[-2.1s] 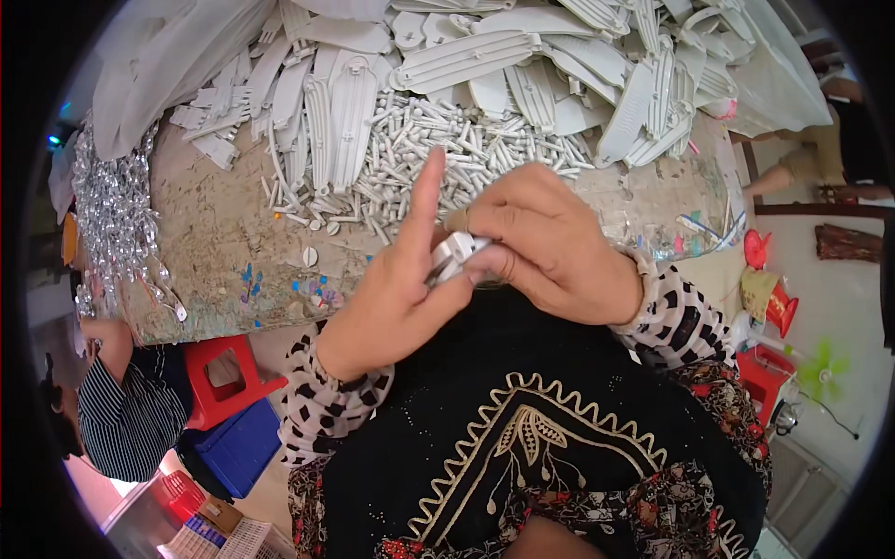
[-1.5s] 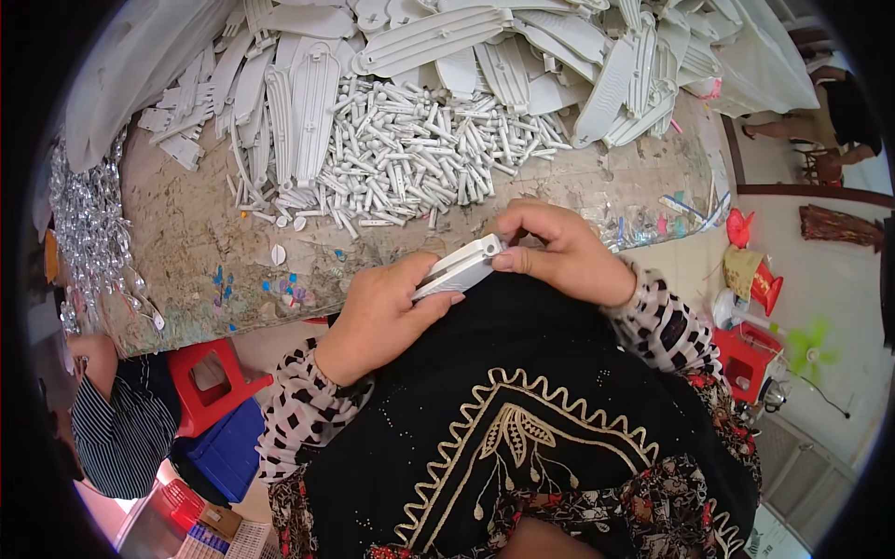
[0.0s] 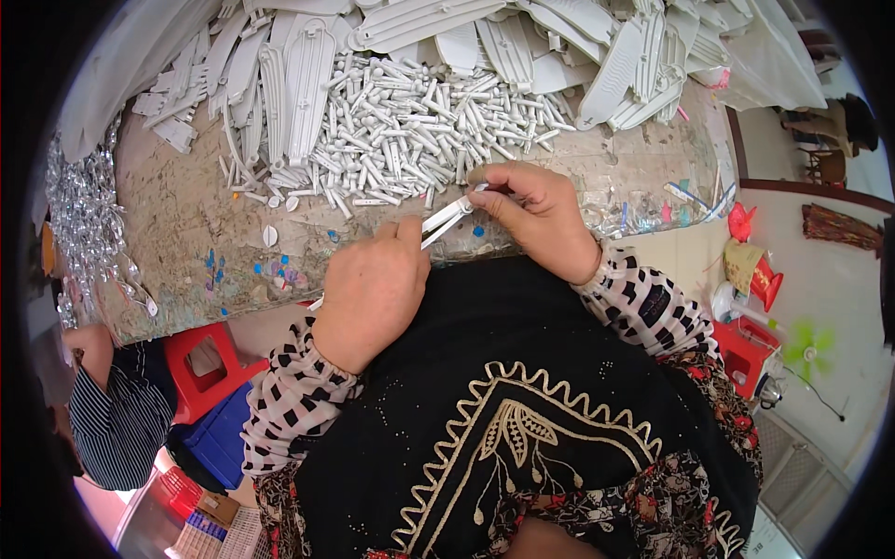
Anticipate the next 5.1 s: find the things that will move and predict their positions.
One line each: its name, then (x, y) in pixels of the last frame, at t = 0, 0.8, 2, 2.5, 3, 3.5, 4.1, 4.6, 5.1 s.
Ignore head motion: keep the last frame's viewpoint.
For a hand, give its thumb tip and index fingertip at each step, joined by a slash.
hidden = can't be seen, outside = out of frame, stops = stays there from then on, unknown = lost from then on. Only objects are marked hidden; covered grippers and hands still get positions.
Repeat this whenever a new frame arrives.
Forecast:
curved white plastic clip lever: (439, 229) (440, 252) (569, 182) (689, 178) (724, 168) hidden hidden hidden hidden
flat white plastic clip base: (436, 218) (435, 242) hidden (701, 180) hidden hidden hidden hidden hidden
curved white plastic clip lever: (611, 75) (611, 75) (611, 75) (611, 75) (611, 75) (611, 75) (598, 96) (476, 119) (534, 108)
left hand: (422, 256)/(405, 240) (416, 260)/(409, 255) (547, 186)/(552, 169) (542, 195)/(558, 209) (526, 193)/(547, 209) (523, 199)/(543, 210) (505, 202)/(522, 197) (488, 200)/(493, 193) (221, 132)/(214, 119)
right hand: (479, 202)/(471, 184) (397, 198)/(407, 192) (578, 246)/(571, 226) (711, 216)/(710, 214) (712, 208)/(710, 213) unknown

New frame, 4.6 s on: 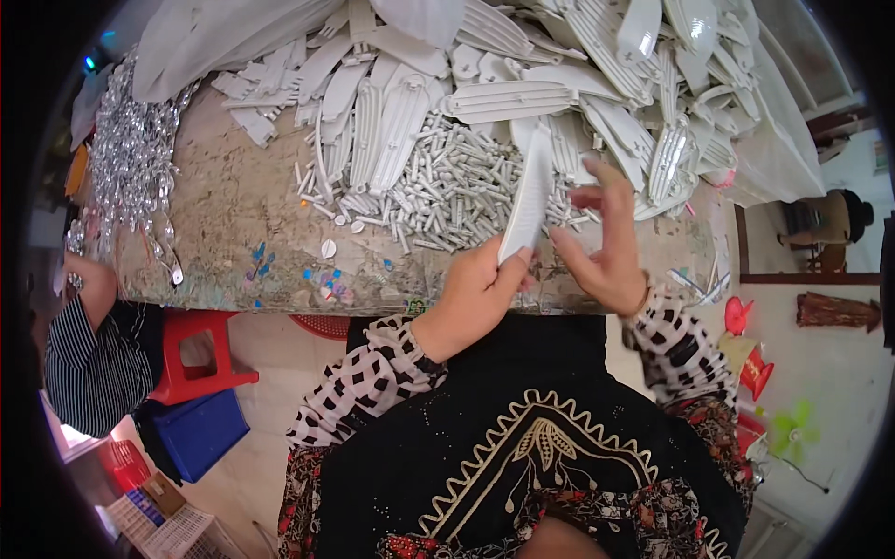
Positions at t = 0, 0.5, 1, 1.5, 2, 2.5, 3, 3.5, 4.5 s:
curved white plastic clip lever: (529, 196) (576, 195) (569, 239) (557, 234) (557, 252) (561, 253) (583, 185) (516, 192) (496, 239)
flat white plastic clip base: hidden hidden hidden hidden (202, 168) (201, 159) (331, 164) (468, 280) (487, 255)
bunch of flat white plastic plates: (260, 91) (260, 91) (269, 88) (268, 96) (255, 166) (261, 193) stops
left hand: (528, 261)/(531, 257) (304, 143)/(298, 128) (289, 68)/(280, 50) (298, 83)/(284, 61) (293, 145)/(271, 125) (215, 165)/(194, 161) (304, 220)/(313, 159) (483, 261)/(489, 216) (482, 236)/(470, 174)
right hand: (560, 233)/(565, 181) (555, 239)/(570, 184) (548, 279)/(566, 228) (536, 272)/(556, 221) (538, 292)/(556, 233) (541, 299)/(562, 239) (537, 225)/(554, 171) (490, 247)/(507, 173) (503, 292)/(503, 219)

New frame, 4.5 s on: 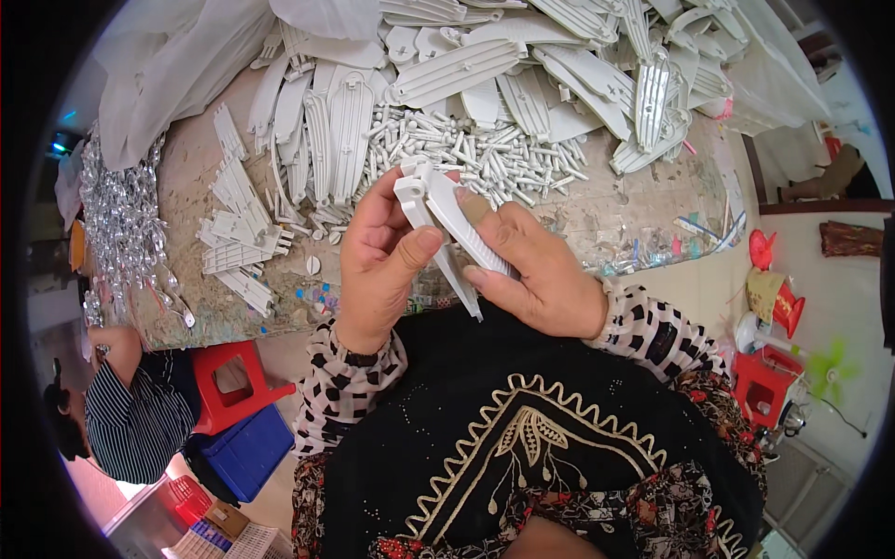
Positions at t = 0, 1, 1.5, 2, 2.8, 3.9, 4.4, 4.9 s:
curved white plastic clip lever: (464, 226) (506, 228) (484, 224) (503, 254) (482, 271) (474, 261) (482, 276) (480, 277)
flat white plastic clip base: (442, 254) (468, 258) (455, 243) (484, 243) (477, 257) (474, 248) (481, 263) (477, 266)
left hand: (436, 233)/(419, 165) (463, 227)/(469, 184) (469, 219)/(463, 173) (496, 273)/(493, 223) (470, 290)/(457, 269) (448, 277)/(441, 271) (448, 290)/(449, 286) (454, 287)/(451, 284)
right hand: (482, 282)/(466, 204) (528, 272)/(501, 201) (486, 281)/(484, 191) (519, 242)/(509, 188) (524, 206)/(523, 192) (521, 254)/(509, 242) (461, 222)/(480, 214) (443, 222)/(460, 219)

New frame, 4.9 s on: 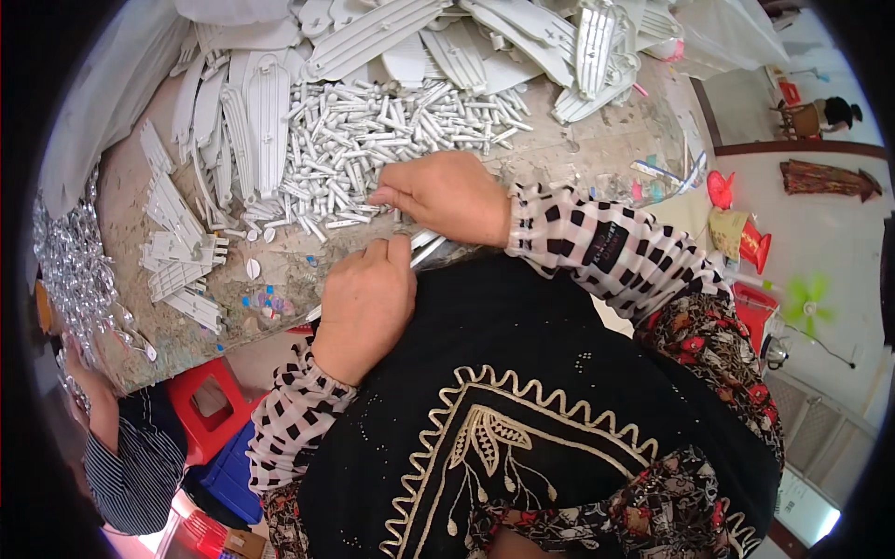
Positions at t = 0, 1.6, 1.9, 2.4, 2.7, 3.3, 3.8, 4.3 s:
curved white plastic clip lever: (427, 250) (688, 163) (714, 148) (681, 151) (609, 186) hidden hidden hidden
flat white plastic clip base: (421, 239) (700, 164) (696, 158) (692, 151) hidden hidden hidden hidden
left hand: (401, 266)/(396, 263) (551, 187)/(568, 212) (547, 195)/(563, 218) (548, 197)/(563, 216) (543, 205)/(558, 220) (510, 211)/(527, 216) (344, 239)/(360, 217) (221, 234)/(213, 221)
right hand: (378, 198)/(397, 192) (722, 208)/(717, 205) (718, 196)/(693, 180) (688, 185)/(688, 190) (657, 214)/(644, 221) (572, 237)/(515, 186) (428, 91)/(384, 70) (416, 41)/(377, 30)

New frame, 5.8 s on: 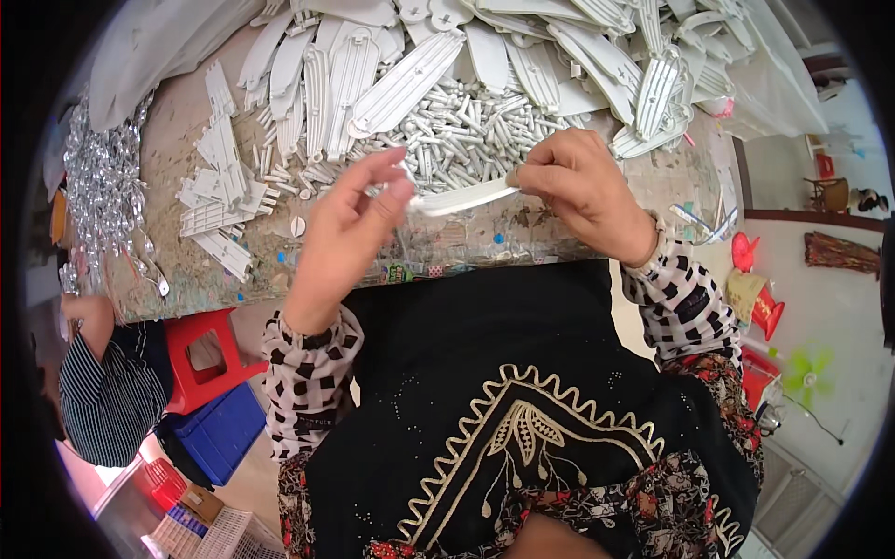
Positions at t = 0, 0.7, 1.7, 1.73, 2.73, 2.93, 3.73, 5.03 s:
curved white plastic clip lever: (467, 198) (453, 184) (464, 178) (465, 173) (444, 193) (433, 162) (445, 203) (489, 277)
flat white plastic clip base: (227, 157) (227, 157) (232, 167) (244, 171) (323, 154) (369, 182) (416, 224) (491, 262)
left hand: (396, 178)/(391, 150) (425, 231)/(427, 204) (231, 208)/(191, 171) (237, 219)/(194, 176) (246, 140)/(294, 84) (290, 147)/(334, 98) (395, 187)/(391, 118) (482, 304)/(485, 269)
right hand: (538, 194)/(519, 180) (443, 236)/(440, 143) (471, 216)/(439, 164) (473, 206)/(436, 155) (458, 238)/(441, 194) (452, 236)/(453, 121) (476, 274)/(448, 180) (530, 289)/(525, 257)

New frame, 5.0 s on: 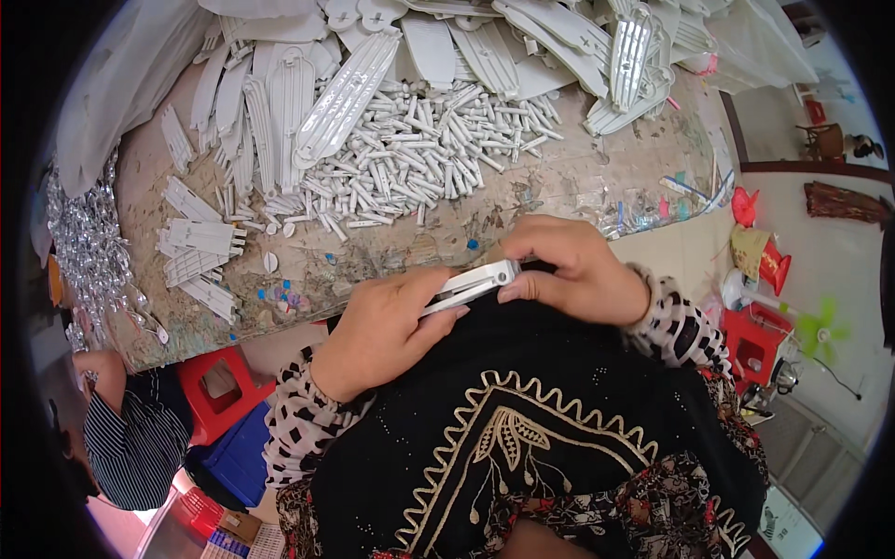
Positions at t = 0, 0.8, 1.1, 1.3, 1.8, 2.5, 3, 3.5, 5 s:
curved white plastic clip lever: (461, 293) (443, 252) (447, 253) (447, 256) (448, 263) (505, 198) (640, 176) (707, 169) hidden
flat white plastic clip base: (459, 281) (438, 242) (442, 241) (443, 244) (444, 252) hidden hidden (719, 170) hidden
curved white plastic clip lever: (348, 98) (348, 98) (348, 98) (348, 98) (348, 98) (348, 98) (348, 98) (348, 98) (328, 156)
left hand: (460, 321)/(458, 284) (428, 275)/(414, 271) (423, 272)/(416, 270) (419, 274)/(413, 271) (421, 277)/(418, 274) (506, 187)/(510, 149) (558, 208)/(577, 221) (549, 204)/(569, 222) (237, 263)/(249, 235)
right hand: (506, 302)/(497, 269) (477, 219)/(476, 203) (481, 245)/(477, 232) (459, 255)/(464, 240) (402, 209)/(422, 208) (525, 276)/(511, 240) (742, 219)/(747, 214) (711, 195)/(720, 193) (376, 120)/(326, 116)

